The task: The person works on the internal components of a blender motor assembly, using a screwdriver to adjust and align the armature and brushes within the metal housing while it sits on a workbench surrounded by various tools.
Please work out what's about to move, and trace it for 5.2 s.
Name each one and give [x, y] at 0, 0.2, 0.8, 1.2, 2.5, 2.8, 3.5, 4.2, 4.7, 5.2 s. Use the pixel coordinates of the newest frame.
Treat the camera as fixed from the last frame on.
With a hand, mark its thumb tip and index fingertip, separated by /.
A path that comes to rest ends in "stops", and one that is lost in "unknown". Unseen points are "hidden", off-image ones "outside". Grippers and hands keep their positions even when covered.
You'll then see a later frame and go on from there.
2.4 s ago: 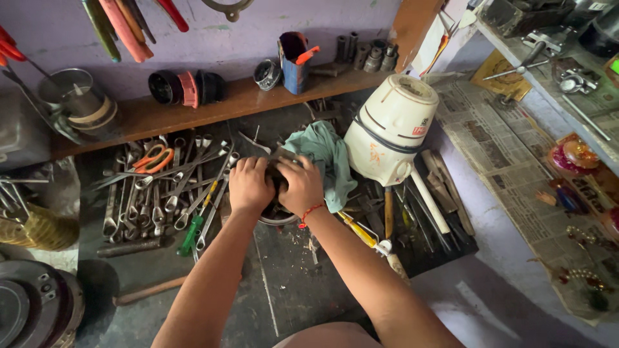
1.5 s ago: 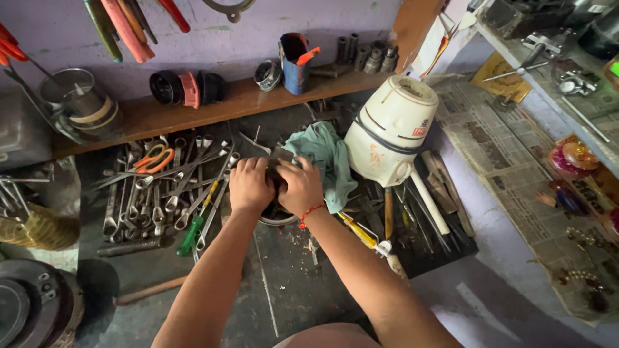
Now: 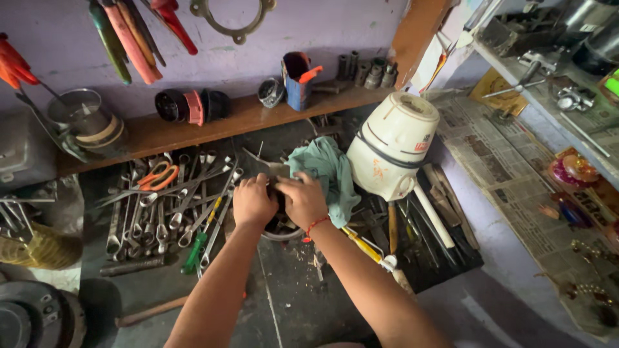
small piece of sandpaper: [279, 173] [282, 170] [291, 168] [280, 165] [292, 170] [291, 167] [289, 168] [291, 167] [282, 165] [291, 170]
left hand: [271, 193]/[264, 185] [272, 191]/[263, 184] [270, 190]/[262, 184] [271, 191]/[262, 185] [269, 191]/[261, 185] [270, 189]/[262, 183] [269, 185]/[268, 165] [267, 186]/[266, 171] [267, 185]/[265, 170] [265, 187]/[264, 175]

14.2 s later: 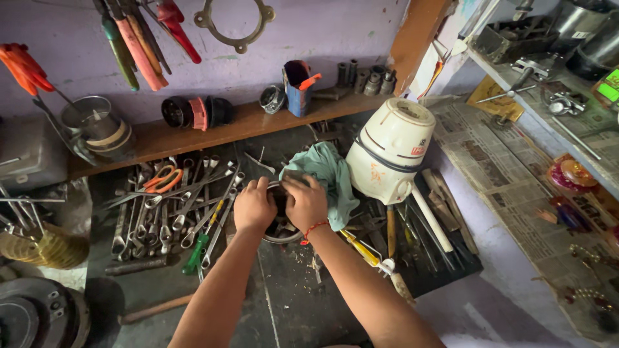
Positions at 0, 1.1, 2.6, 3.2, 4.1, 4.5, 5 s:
small piece of sandpaper: [294, 176] [284, 179] [282, 176] [289, 177] [284, 175] [286, 177] [276, 177]

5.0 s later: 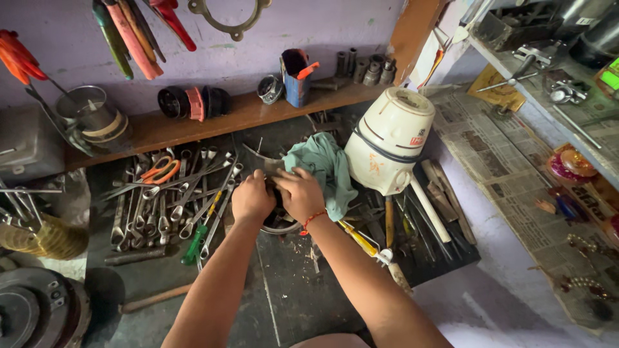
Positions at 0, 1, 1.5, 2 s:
small piece of sandpaper: [274, 167] [278, 167] [289, 169] [278, 168]
left hand: [268, 190]/[260, 182] [268, 187]/[258, 181] [265, 177]/[260, 180] [260, 181]/[258, 180]

